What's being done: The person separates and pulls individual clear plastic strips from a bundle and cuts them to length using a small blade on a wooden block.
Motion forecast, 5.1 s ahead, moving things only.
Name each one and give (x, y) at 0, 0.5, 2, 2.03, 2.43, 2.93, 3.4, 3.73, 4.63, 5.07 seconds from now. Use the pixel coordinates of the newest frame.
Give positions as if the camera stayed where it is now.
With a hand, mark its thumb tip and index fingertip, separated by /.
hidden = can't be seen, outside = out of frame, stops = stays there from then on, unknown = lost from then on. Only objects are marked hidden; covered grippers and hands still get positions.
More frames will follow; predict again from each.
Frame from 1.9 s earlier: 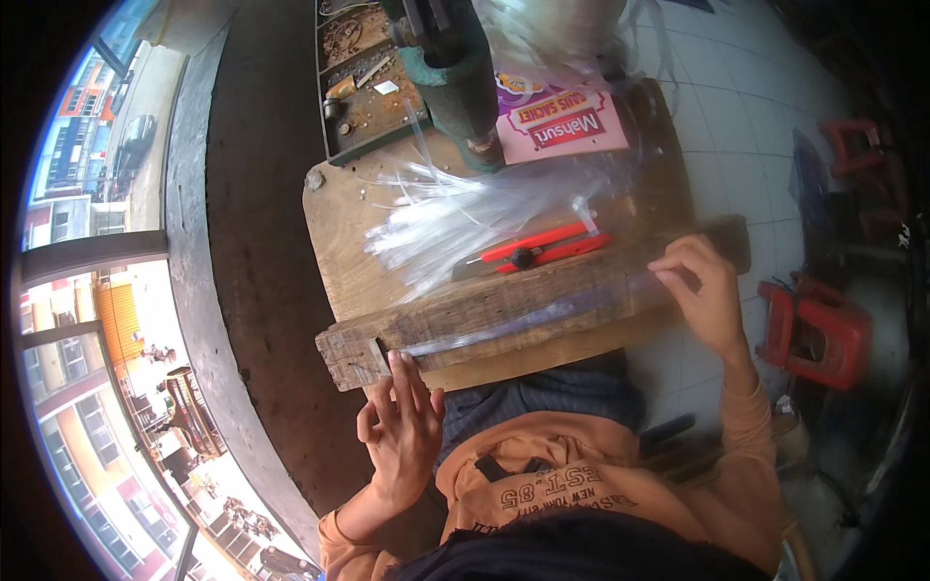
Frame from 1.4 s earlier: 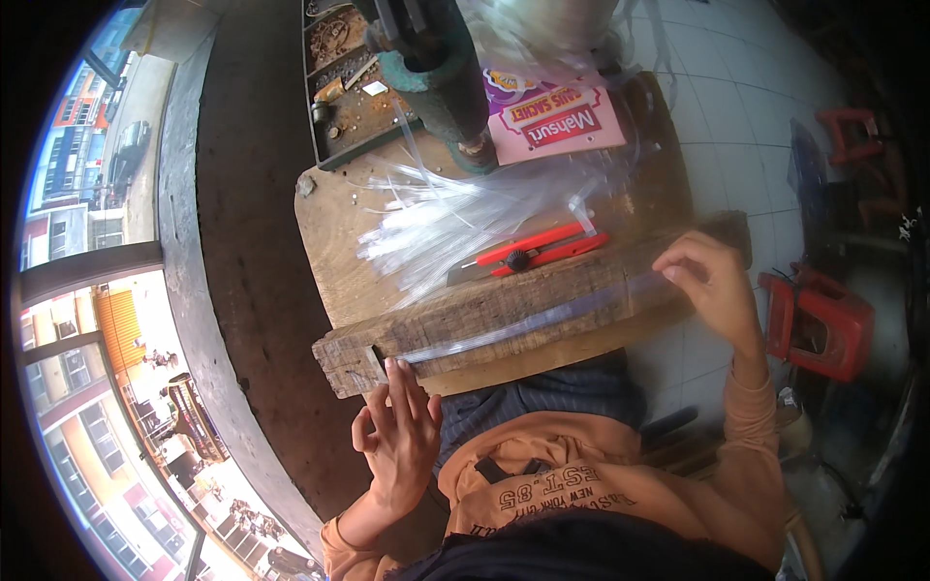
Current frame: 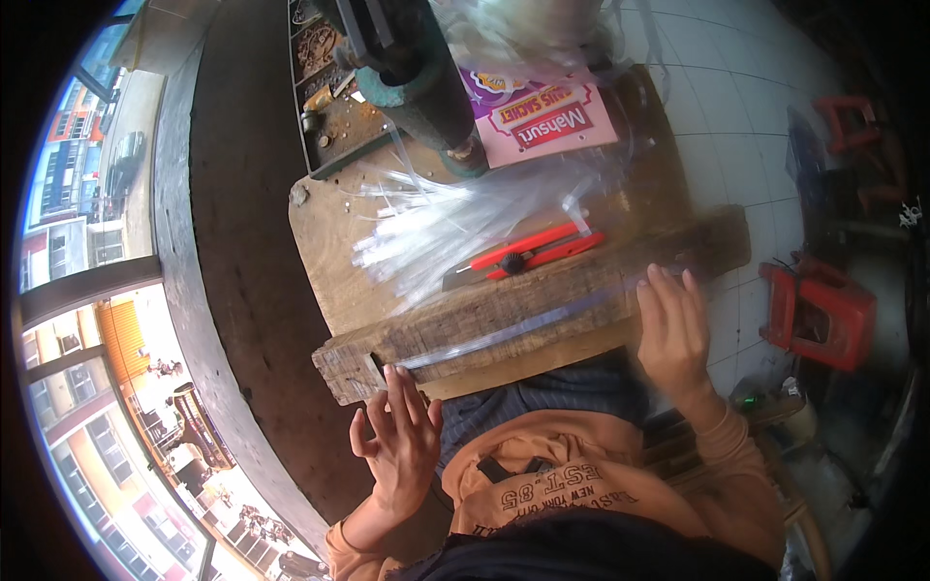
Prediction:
red utility knife: (526, 251) (526, 251) (526, 251) (526, 251) (526, 251) (531, 239) (545, 203) (787, 248) (643, 326) (636, 329)
clear plastic strips: (523, 327) (523, 325) (550, 314) (549, 314) (548, 313) (552, 316) (549, 323) stops
left hand: (425, 404)/(394, 378) (427, 401)/(399, 374) (600, 300)/(639, 295) (600, 300)/(638, 296) (607, 288)/(639, 291) (614, 285)/(639, 291) (608, 292)/(640, 294) (601, 299)/(632, 293) (591, 304)/(658, 289) (590, 306)/(659, 292)
right hand: (659, 303)/(639, 281) (644, 315)/(621, 281) (724, 253)/(699, 227) (727, 238)/(700, 212) (531, 246)/(510, 251) (535, 245)/(517, 239) (539, 213)/(532, 193) (857, 230)/(832, 205) (634, 339)/(645, 322) (627, 339)/(640, 323)

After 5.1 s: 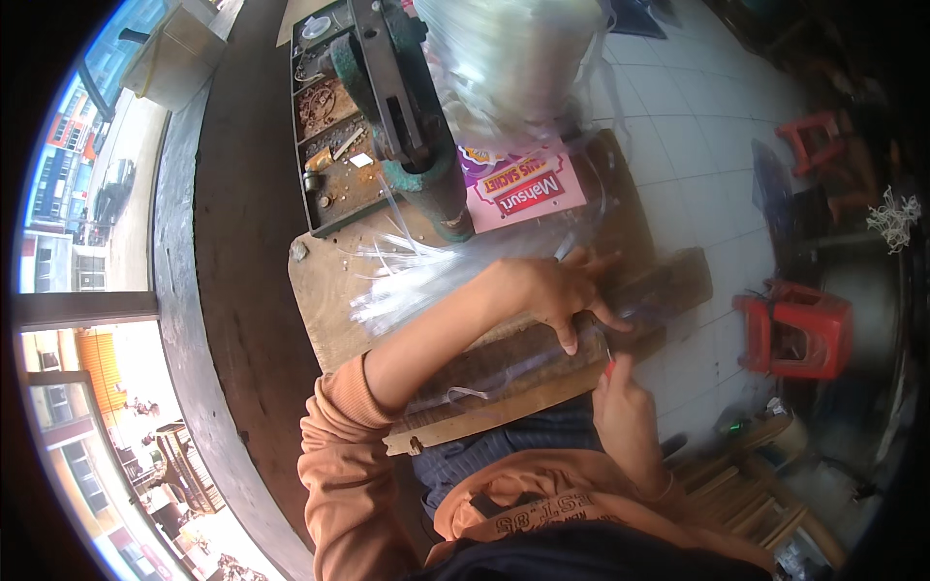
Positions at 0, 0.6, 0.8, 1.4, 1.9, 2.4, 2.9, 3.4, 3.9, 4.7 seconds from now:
red utility knife: (610, 369) (612, 368) (610, 368) (607, 364) (607, 361) (659, 320) (656, 326) (686, 344) (709, 336) (626, 382)
clear plastic strips: (523, 366) (523, 368) (522, 368) (522, 375) (523, 366) (526, 360) (461, 387) (451, 397) (189, 402) hidden
clear plastic strips: hidden hidden hidden hidden hidden (631, 312) (622, 319) (630, 335) (675, 306) (554, 370)
left hand: (566, 351)/(627, 332) (566, 353)/(628, 333) (564, 354)/(626, 333) (564, 359)/(629, 335) (562, 355)/(629, 332) (567, 345)/(630, 334) (558, 355)/(565, 334) (554, 360)/(562, 351) (147, 427)/(144, 412) (548, 407)/(551, 346)
right hand: (601, 378)/(613, 362) (603, 379)/(615, 362) (600, 379)/(612, 366) (600, 387)/(616, 373) (598, 378)/(613, 368) (641, 316)/(649, 300) (643, 318)/(653, 316) (657, 334)/(665, 333) (686, 317)/(688, 319) (583, 381)/(576, 386)

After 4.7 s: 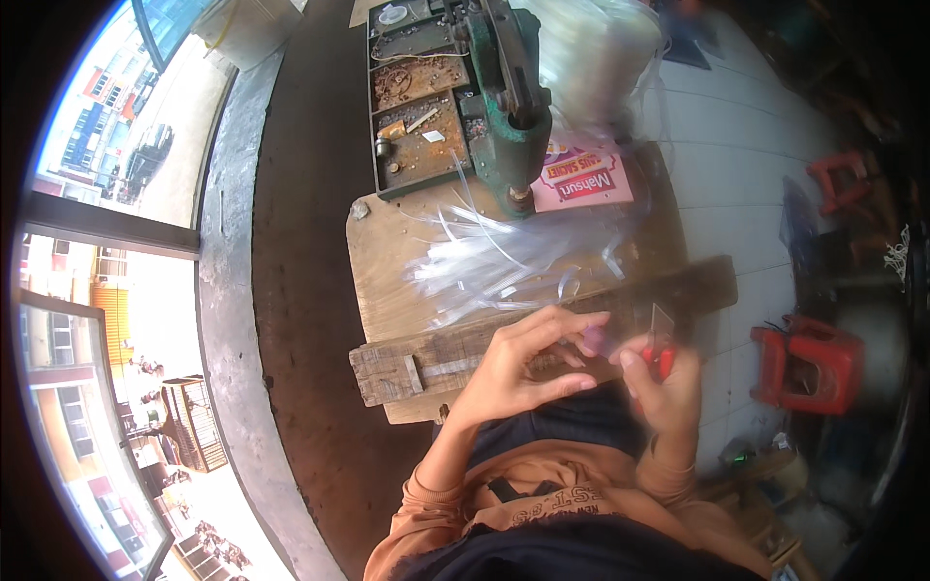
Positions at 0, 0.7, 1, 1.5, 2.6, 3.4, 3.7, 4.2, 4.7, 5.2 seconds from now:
red utility knife: (661, 357) (614, 376) (580, 411) (578, 393) (514, 390) (478, 388) (479, 386) (614, 352) (704, 294) (693, 323)
clear plastic strips: (597, 340) (560, 362) (555, 355) (532, 363) (481, 390) (426, 390) (430, 394) (525, 368) (560, 344) (571, 342)
left hand: (589, 374)/(598, 314) (553, 367)/(555, 347) (547, 363)/(533, 337) (526, 371)/(515, 350) (469, 394)/(460, 390) (423, 404)/(418, 397) (446, 415)/(440, 404) (444, 414)/(444, 376) (438, 415)/(446, 374) (432, 416)/(443, 377)
right hand: (622, 354)/(615, 359) (576, 376)/(584, 370) (571, 381)/(578, 367) (553, 385)/(551, 353) (500, 391)/(503, 375) (449, 386)/(451, 373) (445, 385)/(452, 375) (600, 355)/(614, 348) (682, 302)/(688, 296) (682, 310)/(689, 298)

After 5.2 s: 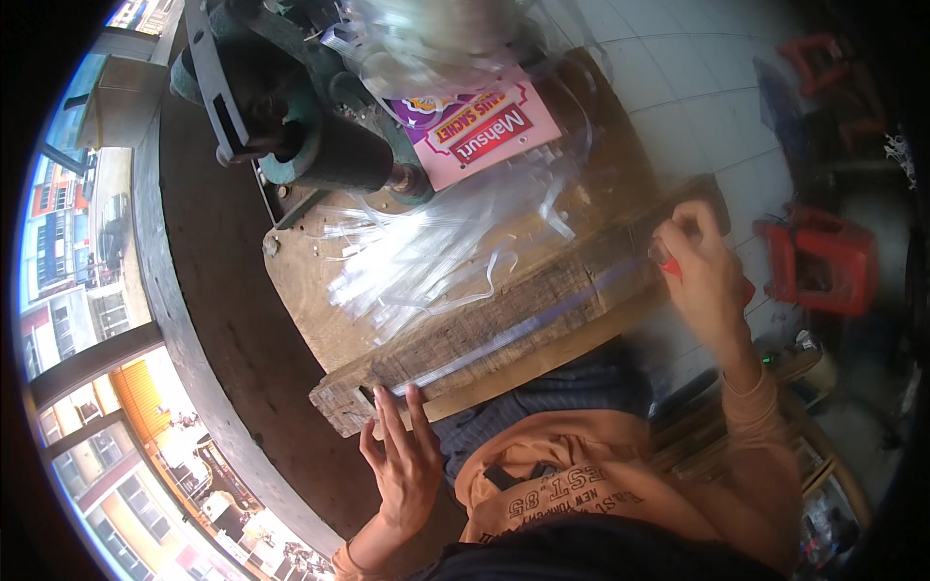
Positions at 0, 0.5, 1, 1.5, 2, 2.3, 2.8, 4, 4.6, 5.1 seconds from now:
red utility knife: (677, 270) (683, 325) (673, 346) (679, 349) (677, 340) (633, 356) (617, 323) (610, 329) (628, 332) (671, 271)
clear plastic strips: (526, 327) (516, 332) (513, 334) (551, 310) (515, 332) (515, 332) (516, 333) (515, 341) (512, 339) (511, 329)
left hand: (408, 429)/(404, 390) (415, 427)/(404, 392) (418, 426)/(406, 391) (498, 343)/(520, 306) (577, 316)/(615, 290) (576, 321)/(614, 290) (577, 321)/(616, 289) (576, 324)/(623, 295) (575, 323)/(623, 292) (579, 308)/(631, 279)
right hand: (661, 254)/(666, 241) (659, 296)/(641, 267) (653, 323)/(591, 291) (653, 328)/(589, 287) (648, 328)/(607, 290) (625, 358)/(641, 327) (611, 333)/(622, 330) (605, 342)/(620, 339) (616, 336)/(629, 331) (651, 267)/(661, 252)

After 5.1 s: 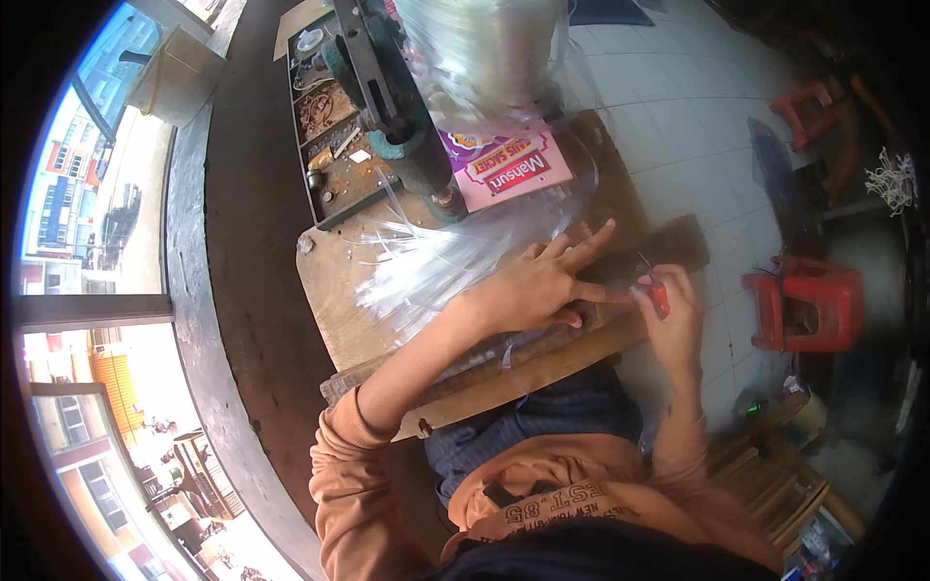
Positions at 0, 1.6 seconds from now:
red utility knife: (657, 295) (661, 316)
clear plastic strips: (517, 341) (519, 248)
left hand: (577, 325)/(623, 299) (515, 250)/(521, 232)
right hand: (640, 292)/(648, 279) (648, 313)/(652, 304)

